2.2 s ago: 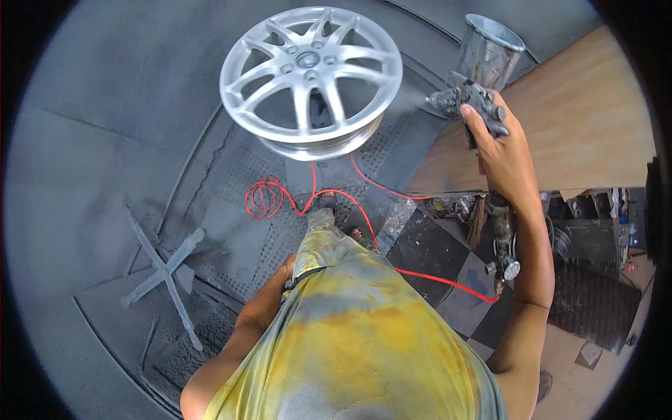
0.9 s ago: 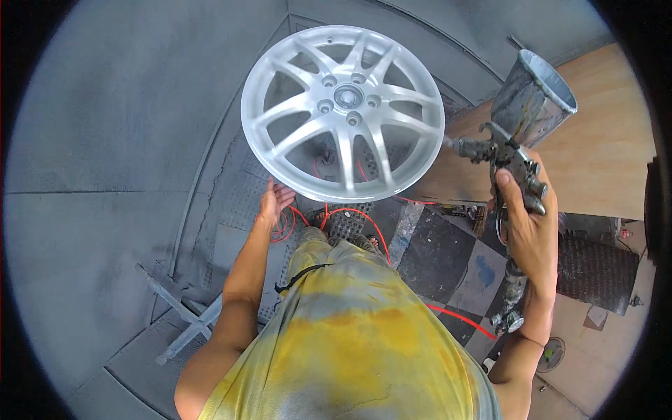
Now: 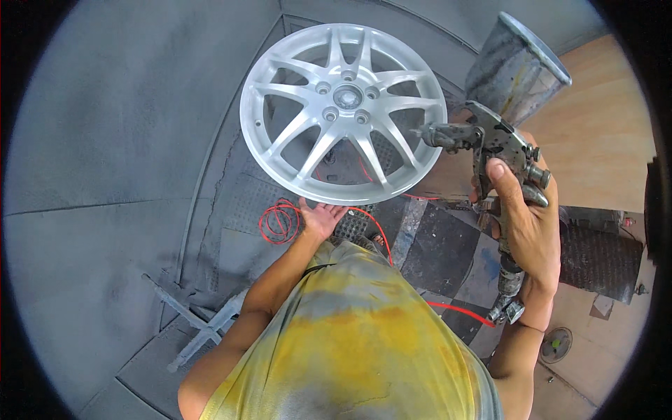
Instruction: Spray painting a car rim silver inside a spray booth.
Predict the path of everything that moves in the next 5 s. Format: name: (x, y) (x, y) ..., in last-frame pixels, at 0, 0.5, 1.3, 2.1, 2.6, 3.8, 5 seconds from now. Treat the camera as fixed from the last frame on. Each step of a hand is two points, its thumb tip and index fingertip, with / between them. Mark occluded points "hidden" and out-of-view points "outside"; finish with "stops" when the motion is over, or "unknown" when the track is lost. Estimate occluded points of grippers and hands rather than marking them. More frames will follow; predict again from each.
silver car rim: (345, 106) (348, 106) (355, 109) (364, 108) (354, 110) (349, 112) (336, 114)
metal paint spray gun with cup: (501, 136) (518, 144) (454, 183) (508, 194) (510, 194) (500, 193) (516, 160)
left hand: (297, 193)/(331, 192) (286, 188)/(313, 186) (296, 180)/(304, 174) (289, 178)/(300, 174) (264, 166)/(278, 165) (276, 190)/(295, 193) (258, 157)/(270, 152)
right hand: (493, 159)/(489, 144) (511, 164)/(507, 154) (447, 206)/(446, 181) (499, 207)/(496, 195) (498, 205)/(497, 189) (490, 211)/(490, 194) (499, 178)/(494, 165)

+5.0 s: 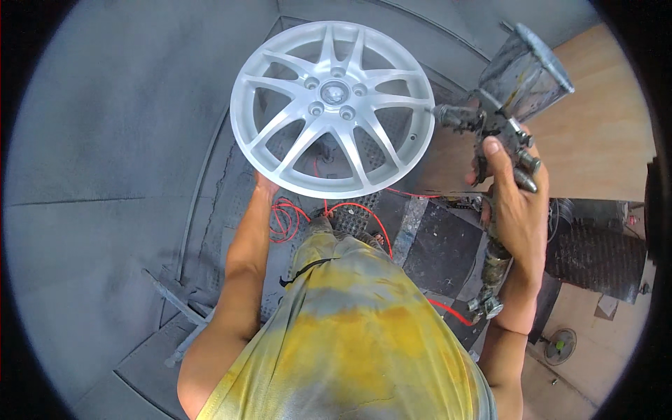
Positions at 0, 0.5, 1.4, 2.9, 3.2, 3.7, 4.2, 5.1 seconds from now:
metal paint spray gun with cup: (502, 124) (370, 115) (393, 138) (377, 161) (375, 156) (394, 131) (364, 156) (377, 149)
left hand: (260, 152)/(271, 148) (275, 172)/(284, 172) (335, 195)/(340, 195) (298, 181)/(306, 182) (330, 189)/(337, 192) (286, 182)/(292, 181) (329, 187)/(330, 190) (312, 185)/(315, 181)
right hand: (487, 139)/(483, 132) (359, 138)/(366, 125) (380, 160)/(389, 143) (370, 187)/(375, 169) (370, 181)/(374, 162) (383, 156)/(389, 143) (357, 183)/(363, 163) (368, 177)/(373, 157)

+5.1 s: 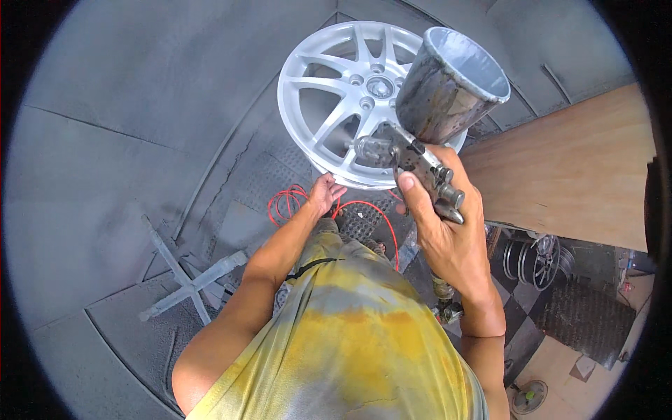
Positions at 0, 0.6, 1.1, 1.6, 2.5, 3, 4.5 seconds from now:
silver car rim: (376, 97) (374, 98) (372, 99) (374, 99) (371, 105) (372, 108) (337, 105)
metal paint spray gun with cup: (420, 155) (460, 162) (497, 182) (524, 173) (514, 117) (520, 99) (518, 101)
left hand: (333, 177)/(337, 174) (357, 186)/(364, 185) (368, 187)/(375, 187) (366, 185)/(374, 189) (351, 185)/(361, 190) (336, 184)/(344, 188) (290, 177)/(313, 167)
right hand: (405, 179)/(413, 163) (447, 181)/(445, 165) (483, 191)/(488, 185) (512, 178)/(511, 179) (504, 118)/(502, 130) (506, 99)/(507, 107) (508, 106)/(506, 110)

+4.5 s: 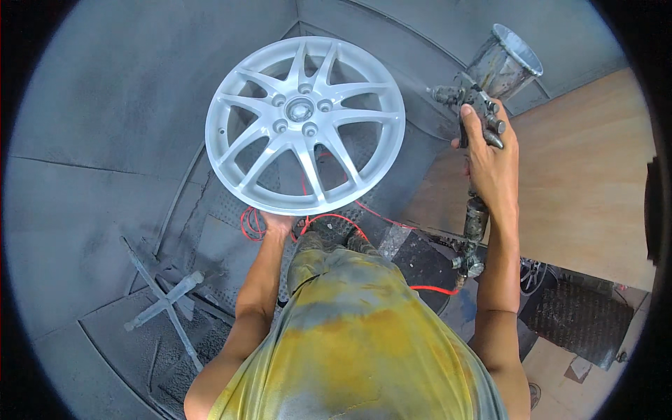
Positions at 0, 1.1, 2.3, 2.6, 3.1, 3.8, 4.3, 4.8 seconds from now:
silver car rim: (302, 118) (309, 116) (299, 117) (301, 119) (307, 123) (313, 126) stops
metal paint spray gun with cup: (479, 99) (469, 88) (472, 117) (468, 103) (367, 76) (241, 75) (300, 37) (254, 58)
left hand: (256, 192)/(280, 182) (264, 195)/(288, 190) (238, 182)/(254, 176) (234, 170)/(248, 167) (229, 169)/(245, 164) (236, 161)/(256, 156) (246, 179)/(271, 174) (248, 188)/(272, 183)
right hand: (465, 105)/(466, 111) (449, 93)/(453, 98) (456, 127)/(458, 131) (451, 112)/(451, 118) (356, 91)/(364, 102) (226, 95)/(250, 98) (283, 50)/(303, 53) (239, 77)/(259, 78)

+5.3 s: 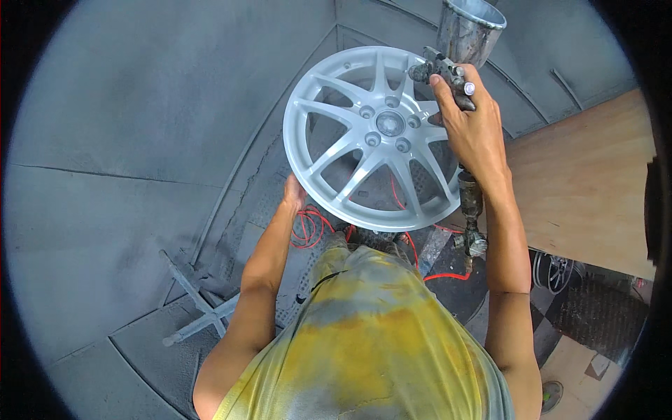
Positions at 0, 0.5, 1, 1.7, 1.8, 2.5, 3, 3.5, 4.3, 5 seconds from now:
metal paint spray gun with cup: (449, 71) (420, 79) (455, 72) (441, 71) (452, 68) (435, 72) (453, 69) (527, 97) (530, 253) (545, 253)
left hand: (300, 166)/(311, 164) (325, 192)/(335, 190) (320, 194)/(326, 190) (339, 196)/(345, 196) (347, 204)/(353, 203) (335, 215)/(342, 209) (323, 205)/(328, 199) (343, 241)/(348, 239) (522, 332)/(521, 301) (530, 322)/(533, 288)
right hand: (436, 79)/(445, 83) (409, 93)/(416, 100) (441, 80)/(450, 84) (430, 80)/(437, 82) (440, 78)/(445, 83) (426, 83)/(432, 85) (442, 76)/(445, 82) (519, 102)/(520, 112) (526, 270)/(519, 252) (544, 268)/(539, 244)

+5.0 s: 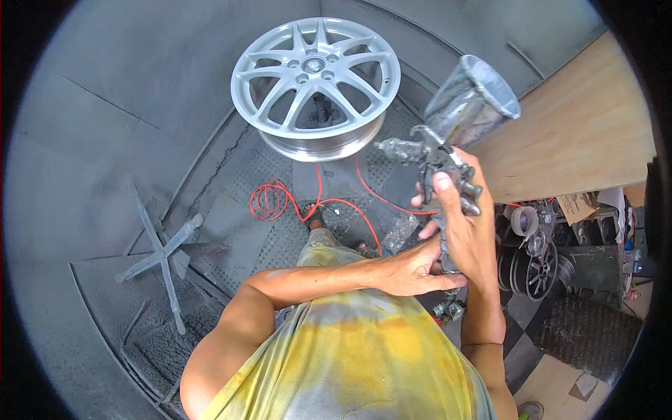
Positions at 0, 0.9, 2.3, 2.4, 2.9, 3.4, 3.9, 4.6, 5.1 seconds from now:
metal paint spray gun with cup: (443, 157) (465, 173) (437, 144) (431, 142) (467, 135) (445, 132) (463, 131) (463, 134) (458, 135)
left hand: (459, 286)/(468, 244) (381, 211)/(386, 213) (265, 152)/(281, 154) (271, 158)/(287, 162) (290, 162)/(302, 167) (295, 162)/(307, 166) (262, 150)/(276, 156) (281, 157)/(292, 161) (263, 149)/(276, 153)
right hand: (438, 172)/(438, 152) (448, 184)/(457, 174) (428, 154)/(433, 147) (422, 156)/(426, 141) (456, 142)/(462, 137) (433, 141)/(439, 134) (451, 138)/(457, 135) stops

